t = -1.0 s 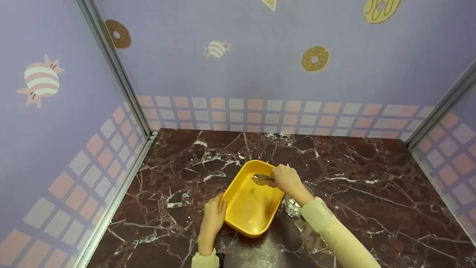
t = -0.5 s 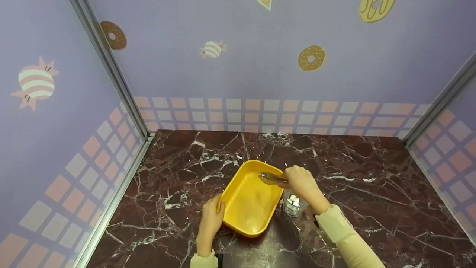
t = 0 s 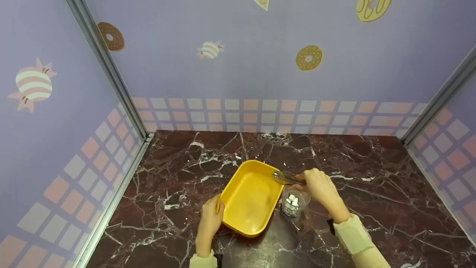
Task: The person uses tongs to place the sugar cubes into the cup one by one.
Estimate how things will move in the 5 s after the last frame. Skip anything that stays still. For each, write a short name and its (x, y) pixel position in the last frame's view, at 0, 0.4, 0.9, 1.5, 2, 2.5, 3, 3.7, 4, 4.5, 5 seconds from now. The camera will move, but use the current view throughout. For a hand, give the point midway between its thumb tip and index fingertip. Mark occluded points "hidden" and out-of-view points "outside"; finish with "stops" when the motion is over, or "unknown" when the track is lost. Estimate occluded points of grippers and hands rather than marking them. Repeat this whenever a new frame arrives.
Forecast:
metal tongs: (291, 179) (305, 186) (310, 195) (310, 198) (319, 197) (332, 199) (338, 221) (311, 243) (301, 243) (292, 245) (292, 246)
right hand: (290, 181) (306, 185) (310, 194) (311, 197) (318, 198) (331, 200) (340, 225) (313, 244) (303, 243) (294, 243) (294, 245)

